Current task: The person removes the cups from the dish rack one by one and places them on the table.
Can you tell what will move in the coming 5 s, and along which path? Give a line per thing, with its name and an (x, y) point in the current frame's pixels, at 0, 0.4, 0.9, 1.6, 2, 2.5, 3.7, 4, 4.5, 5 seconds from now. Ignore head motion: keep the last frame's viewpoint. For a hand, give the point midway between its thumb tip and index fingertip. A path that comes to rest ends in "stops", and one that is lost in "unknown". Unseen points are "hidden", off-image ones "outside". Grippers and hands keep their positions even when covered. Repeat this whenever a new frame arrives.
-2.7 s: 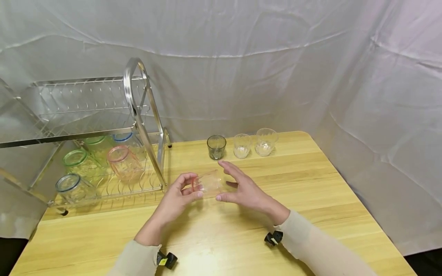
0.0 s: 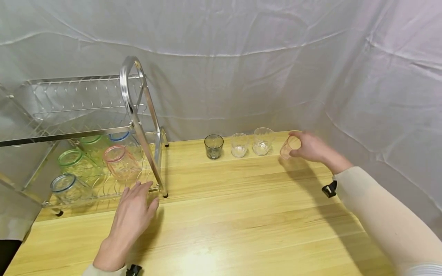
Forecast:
small pink cup: (290, 147) (287, 141) (282, 141) stops
left hand: (156, 190) (160, 186) (159, 186) (160, 186) (160, 187) (160, 186) (130, 153) (131, 152) (129, 156) (125, 157)
right hand: (290, 143) (288, 135) (282, 136) stops

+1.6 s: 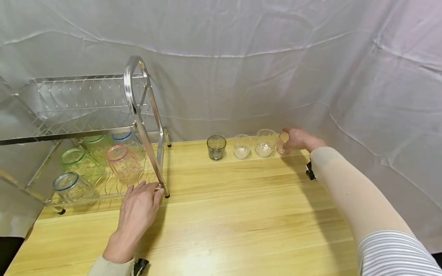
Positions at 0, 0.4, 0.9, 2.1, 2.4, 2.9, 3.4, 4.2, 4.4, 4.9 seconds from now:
large pink cup: (124, 163) (124, 163) (124, 163) (124, 163) (124, 163) (126, 165) (125, 163) (120, 177) (122, 191) (166, 198)
left hand: (161, 187) (162, 187) (162, 186) (132, 153) (134, 152) (131, 155) (128, 156) (117, 172) (122, 184) (170, 194)
right hand: (284, 138) (284, 139) (285, 138) (284, 140) (284, 140) (284, 139) (284, 139) (288, 135) (289, 135) (267, 153)

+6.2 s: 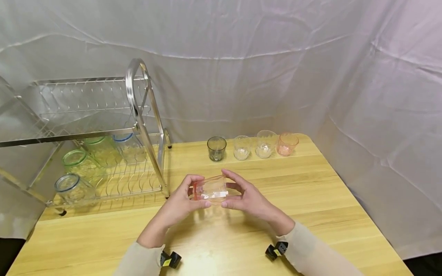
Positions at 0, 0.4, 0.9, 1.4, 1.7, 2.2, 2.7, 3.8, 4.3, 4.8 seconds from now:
large pink cup: (210, 189) (212, 190) (213, 188) (227, 179) (236, 167) (223, 169) (220, 169) stops
left hand: (209, 189) (211, 191) (211, 188) (188, 194) (153, 191) (157, 183) stops
right hand: (223, 187) (223, 188) (224, 187) (236, 175) (240, 162) (222, 163) (217, 163) stops

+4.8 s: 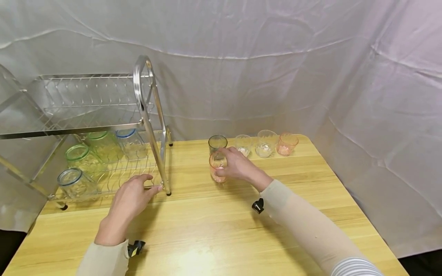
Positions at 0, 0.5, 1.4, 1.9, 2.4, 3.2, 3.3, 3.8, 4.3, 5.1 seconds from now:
blue cup: (131, 144) (131, 144) (131, 144) (137, 145) (137, 145) (135, 153) (134, 154) (124, 166) (136, 191) (197, 188)
left hand: (159, 181) (147, 175) (133, 142) (137, 139) (137, 143) (131, 147) (129, 149) (119, 161) (137, 184) (196, 187)
right hand: (218, 161) (218, 161) (218, 161) (218, 161) (218, 161) (218, 161) (218, 161) (218, 161) (227, 162) (227, 178)

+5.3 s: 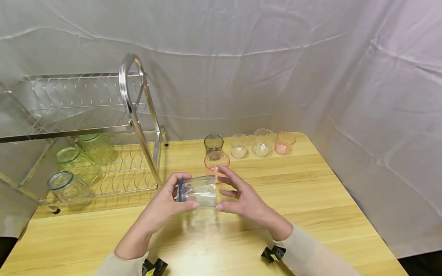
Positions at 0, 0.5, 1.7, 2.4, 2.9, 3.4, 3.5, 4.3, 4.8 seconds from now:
blue cup: (197, 191) (205, 192) (241, 186) (246, 166) stops
left hand: (195, 190) (204, 192) (154, 196) (146, 187) stops
right hand: (218, 184) (214, 189) (247, 179) (246, 159) (241, 158) stops

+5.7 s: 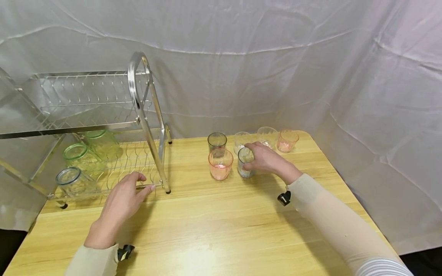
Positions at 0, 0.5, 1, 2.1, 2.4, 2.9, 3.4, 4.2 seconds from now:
blue cup: (77, 184) (77, 184) (77, 184) (86, 181) (89, 174) (113, 171) (132, 182) (183, 184)
left hand: (151, 182) (135, 173) (87, 163) (82, 175) (85, 168) (113, 167) (135, 181) (186, 182)

